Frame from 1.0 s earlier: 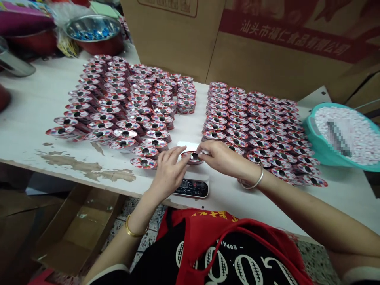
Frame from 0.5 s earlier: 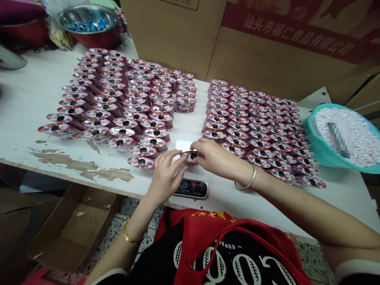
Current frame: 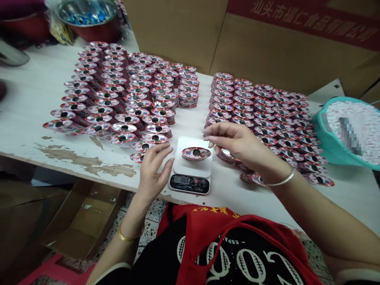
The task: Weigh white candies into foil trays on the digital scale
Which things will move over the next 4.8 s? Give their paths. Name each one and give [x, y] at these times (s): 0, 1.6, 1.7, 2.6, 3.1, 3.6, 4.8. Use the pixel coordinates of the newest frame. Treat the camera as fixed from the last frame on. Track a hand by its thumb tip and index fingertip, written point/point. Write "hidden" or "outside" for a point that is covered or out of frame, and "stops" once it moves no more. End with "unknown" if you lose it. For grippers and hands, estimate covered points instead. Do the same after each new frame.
oval red foil tray: [196, 154] [232, 166] stops
oval red foil tray: [188, 97] [188, 97] [188, 97] [195, 149] [194, 154] stops
left hand: [173, 159]/[175, 149] [231, 171]/[232, 160] [230, 161]/[228, 149] [204, 151]/[202, 146] [187, 156]/[187, 142] [180, 164]/[181, 154] [180, 170]/[181, 163]
right hand: [208, 140]/[204, 136] [299, 151]/[295, 143] [299, 151]/[294, 143] [345, 128]/[358, 135] unknown

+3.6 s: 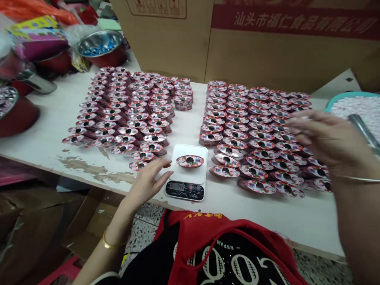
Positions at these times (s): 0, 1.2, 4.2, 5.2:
left hand: [171, 172]/[172, 162] [171, 178]/[173, 171] [186, 169]/[194, 158] [166, 166]/[168, 156]

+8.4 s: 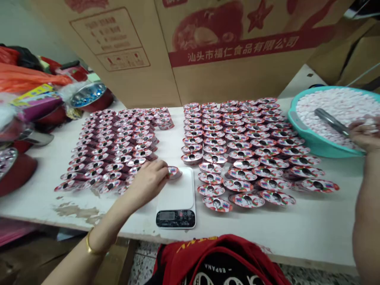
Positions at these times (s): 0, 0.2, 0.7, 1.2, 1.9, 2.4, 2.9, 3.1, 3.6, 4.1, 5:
oval red foil tray: [170, 172] [174, 185] stops
handful of white candies: hidden hidden [194, 181] hidden hidden [191, 181] [208, 185] [205, 187] [206, 186] [204, 188] [199, 208]
left hand: [168, 175]/[168, 176] [173, 191]/[173, 187] [143, 218]/[144, 212] [149, 220]/[150, 216] [151, 216]/[153, 212] [144, 181]/[149, 177] [164, 155]/[167, 155] [164, 156]/[166, 156] [170, 168]/[174, 169] [178, 175]/[178, 175] [150, 185]/[153, 185]
right hand: [368, 117]/[374, 124] [354, 122]/[366, 121] [184, 175]/[192, 171] [171, 187]/[168, 188] [164, 186]/[167, 190] [186, 174]/[186, 170] [200, 178]/[201, 174] [197, 177]/[198, 175] [200, 175]/[200, 174] [197, 178]/[197, 177] [193, 203]/[192, 199]

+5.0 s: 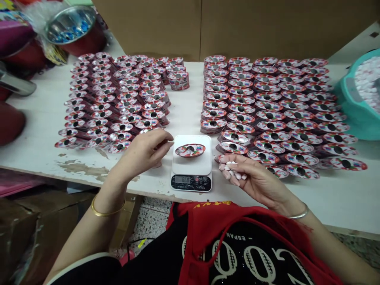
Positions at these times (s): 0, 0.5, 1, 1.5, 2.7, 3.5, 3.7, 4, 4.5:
oval red foil tray: [190, 150] [190, 150] [190, 150] [190, 150] [182, 120] [193, 62] stops
oval red foil tray: [179, 78] [179, 78] [179, 78] [179, 78] [179, 78] [179, 78] [175, 77] [177, 76] [192, 154]
handful of white candies: [233, 171] [236, 183] hidden hidden [256, 163] [278, 146] [274, 146] [265, 150] [235, 174]
left hand: [172, 144]/[174, 144] [172, 146]/[173, 146] [174, 148]/[175, 145] [174, 147]/[176, 146] [183, 121]/[186, 114] [191, 59]/[192, 53] [182, 69]/[181, 67] [182, 79]/[178, 82] [191, 160]/[193, 151]
right hand: [227, 165]/[222, 162] [226, 167]/[222, 169] [207, 153]/[210, 160] [194, 140]/[199, 146] [247, 143]/[239, 148] [277, 127]/[262, 131] [272, 127]/[257, 134] [258, 132]/[247, 137] [223, 162]/[224, 169]

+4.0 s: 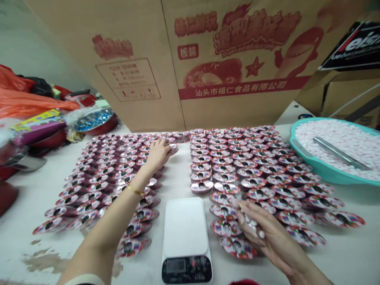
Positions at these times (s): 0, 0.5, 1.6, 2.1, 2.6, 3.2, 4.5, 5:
oval red foil tray: [170, 150] [186, 230] [171, 245] [171, 245] [171, 245] [182, 240] [183, 232] [183, 232]
handful of white candies: [253, 225] [230, 265] hidden hidden hidden hidden hidden hidden
left hand: [174, 151]/[171, 152] [186, 237]/[188, 224] [146, 268]/[148, 253] [147, 265]/[149, 252] [147, 263]/[149, 251] [179, 258]/[180, 238] [144, 252]/[146, 240] [154, 248]/[158, 235]
right hand: [240, 206]/[235, 206] [214, 250]/[220, 254] [183, 234]/[180, 230] [177, 236]/[179, 225] [177, 222]/[176, 222] [209, 234]/[207, 225] unknown

